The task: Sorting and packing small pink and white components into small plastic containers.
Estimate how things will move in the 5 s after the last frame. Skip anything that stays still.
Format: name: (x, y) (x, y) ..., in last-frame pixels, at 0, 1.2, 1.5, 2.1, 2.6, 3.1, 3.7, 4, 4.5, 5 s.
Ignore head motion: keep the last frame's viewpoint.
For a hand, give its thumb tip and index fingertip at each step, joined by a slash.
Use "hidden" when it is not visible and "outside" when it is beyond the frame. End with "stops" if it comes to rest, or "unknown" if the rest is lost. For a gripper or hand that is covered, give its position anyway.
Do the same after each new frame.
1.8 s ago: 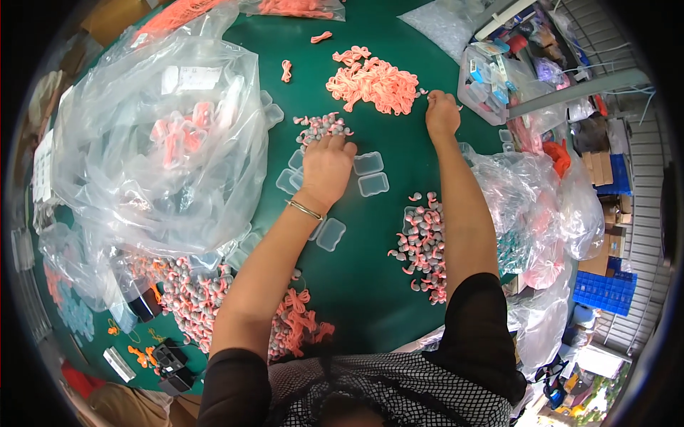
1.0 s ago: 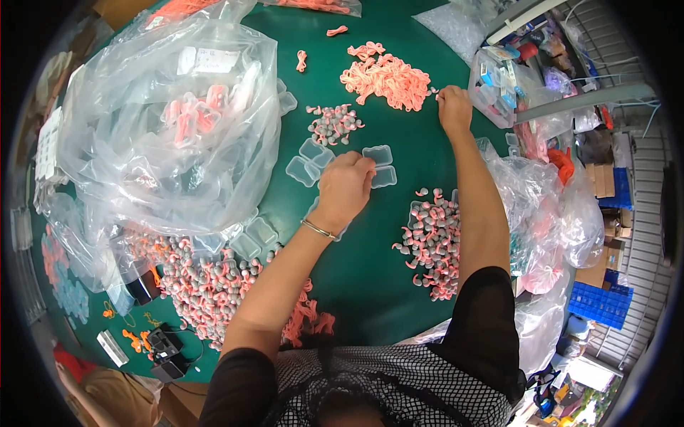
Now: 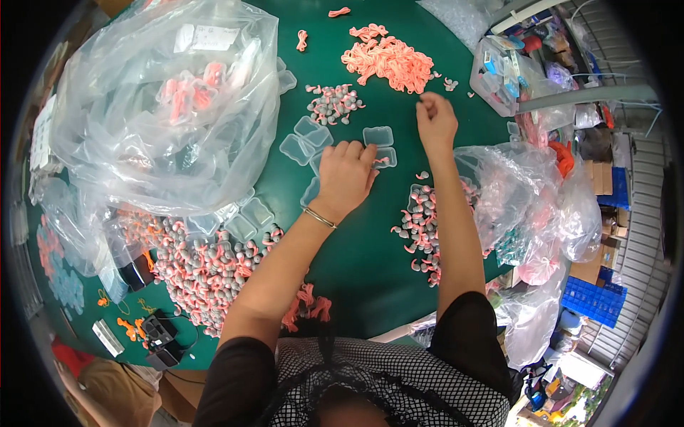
clear hinged plastic case: (381, 147) (379, 146) (381, 151) (383, 163) (326, 120) (170, 106) hidden hidden hidden hidden
clear hinged plastic case: (320, 147) (320, 147) (320, 147) (320, 147) (326, 159) (350, 167) (369, 158) stops
coiled pink cord: hidden (384, 152) (382, 155) (382, 165) (328, 123) hidden hidden hidden hidden hidden
left hand: (373, 172)/(375, 148) (375, 171)/(372, 150) (376, 170)/(373, 140) (377, 163)/(372, 157) (299, 122)/(311, 114) (153, 89)/(145, 86) (343, 126)/(338, 122) (351, 126)/(347, 122) (363, 152)/(363, 147) (368, 173)/(368, 164)
right hand: (418, 104)/(422, 97) (396, 136)/(392, 127) (392, 140)/(389, 126) (381, 171)/(380, 156) (321, 166)/(333, 138) (355, 166)/(359, 155) (428, 117)/(424, 108) (448, 93)/(453, 90) (445, 99)/(448, 95) (444, 89)/(449, 83)

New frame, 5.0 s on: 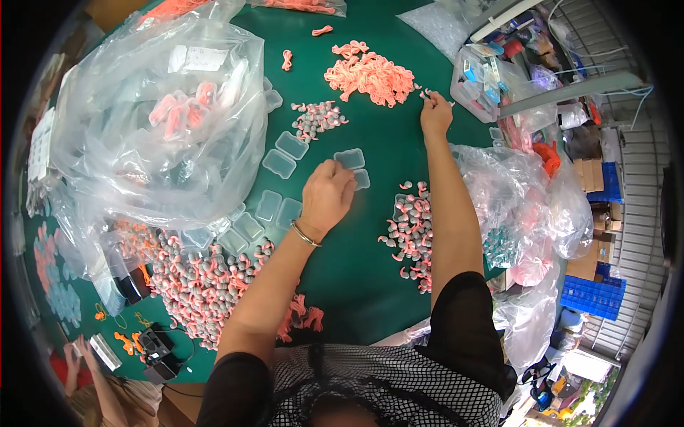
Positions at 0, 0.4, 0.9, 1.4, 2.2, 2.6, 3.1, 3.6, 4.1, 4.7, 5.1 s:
clear hinged plastic case: (354, 169) (347, 167) (349, 165) (352, 169) (351, 169) (352, 167) (356, 174) (361, 181) (351, 208) (315, 215) (385, 246)
coiled pink cord: hidden hidden hidden (378, 91) (357, 168) (356, 172) (356, 174) (361, 182) (351, 208) (317, 226) (384, 255)
left hand: (351, 185)/(350, 176) (345, 192)/(346, 166) (349, 190)/(348, 166) (349, 191)/(349, 167) (350, 189)/(346, 159) (349, 189)/(347, 166) (354, 185)/(352, 164) (355, 178)/(349, 172) (351, 220)/(344, 199) (307, 215)/(307, 207) (376, 237)/(377, 231)
right hand: (424, 98)/(428, 93) (402, 113)/(404, 113) (356, 181)/(355, 178) (375, 94)/(377, 86) (359, 171)/(361, 164) (364, 154)/(363, 142) (364, 181)/(360, 163) (359, 185)/(356, 172) (360, 215)/(353, 194) (327, 218)/(321, 205) (405, 250)/(405, 247)

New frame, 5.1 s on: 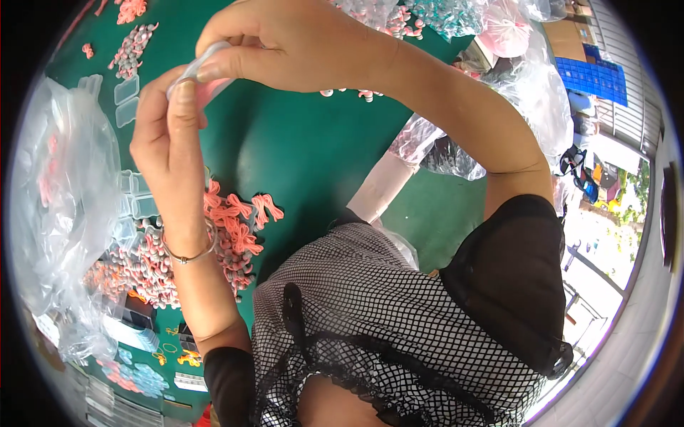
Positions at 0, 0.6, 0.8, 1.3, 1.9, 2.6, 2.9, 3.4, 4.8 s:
clear hinged plastic case: (203, 77) (161, 153) (153, 172) (172, 163) (136, 164) (51, 183) (54, 170) hidden hidden
clear hinged plastic case: (127, 101) (127, 101) (127, 101) (127, 101) (127, 101) (127, 101) (127, 101) (124, 102) (179, 63)
coiled pink cord: (212, 88) (167, 151) (157, 172) (176, 164) (142, 165) (51, 181) hidden hidden hidden
clear plastic bag of pink parts: (417, 139) (417, 139) (417, 139) (440, 143) (405, 165) (401, 173) (400, 172) (394, 174) (394, 174)
left hand: (180, 80)/(200, 71) (146, 167)/(153, 156) (138, 184)/(144, 175) (159, 173)/(165, 167) (126, 187)/(127, 179) (48, 187)/(43, 197) (53, 185)/(48, 192) (140, 113)/(134, 102) (142, 85)/(138, 82)
right hand: (207, 59)/(226, 56) (509, 24)/(506, 18) (448, 98)/(482, 93) (455, 170)/(457, 150) (420, 211)/(421, 171) (412, 184)/(409, 173) (416, 194)/(416, 174) (331, 84)/(321, 79) outside

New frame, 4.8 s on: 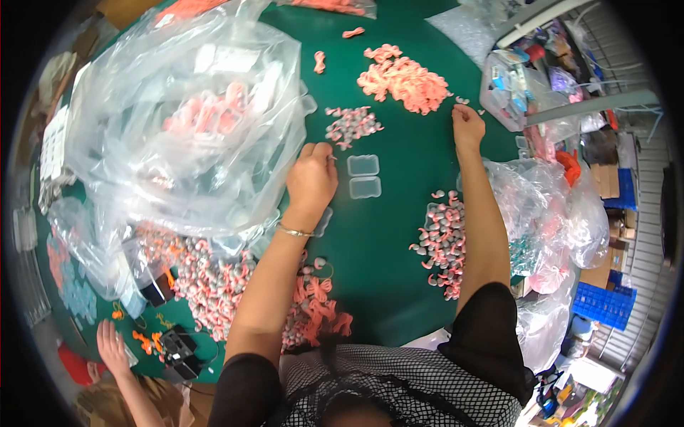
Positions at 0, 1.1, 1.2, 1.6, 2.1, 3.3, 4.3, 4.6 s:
clear hinged plastic case: (322, 222) (322, 222) (322, 222) (322, 222) (322, 222) (322, 222) (371, 179) (360, 198)
coiled pink cord: hidden (380, 89) (388, 94) (368, 173) (362, 182) hidden hidden hidden
left hand: (326, 156)/(326, 151) (359, 200)/(355, 174) (359, 201)/(356, 175) (357, 199)/(354, 174) (356, 199)/(353, 172) (270, 139)/(248, 142) (339, 150)/(337, 141) (330, 148)/(331, 142)
right hand: (455, 110)/(457, 106) (372, 93)/(383, 87) (380, 99)/(390, 92) (378, 174)/(375, 167) (378, 163)/(370, 152) (336, 182)/(334, 148) (376, 198)/(378, 186) (391, 166)/(394, 157)

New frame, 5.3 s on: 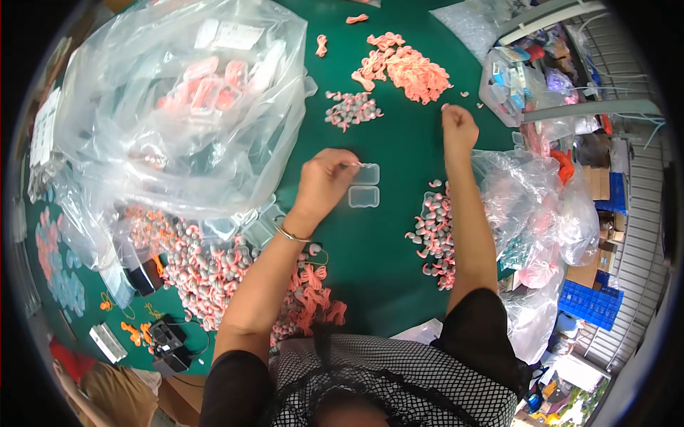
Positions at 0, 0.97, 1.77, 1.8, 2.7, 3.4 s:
clear hinged plastic case: (364, 185) (368, 186) (368, 182) (369, 182) (371, 198) (201, 93)
left hand: (352, 168)/(352, 158) (362, 209)/(361, 192) (364, 205)/(362, 173) (364, 205)/(363, 173) (366, 201)/(362, 190) (208, 101)/(199, 87)
right hand: (445, 108)/(446, 109) (396, 129)/(395, 127) (379, 189)/(380, 186) (378, 189)/(378, 187) (371, 203)/(369, 188) (326, 130)/(321, 113)

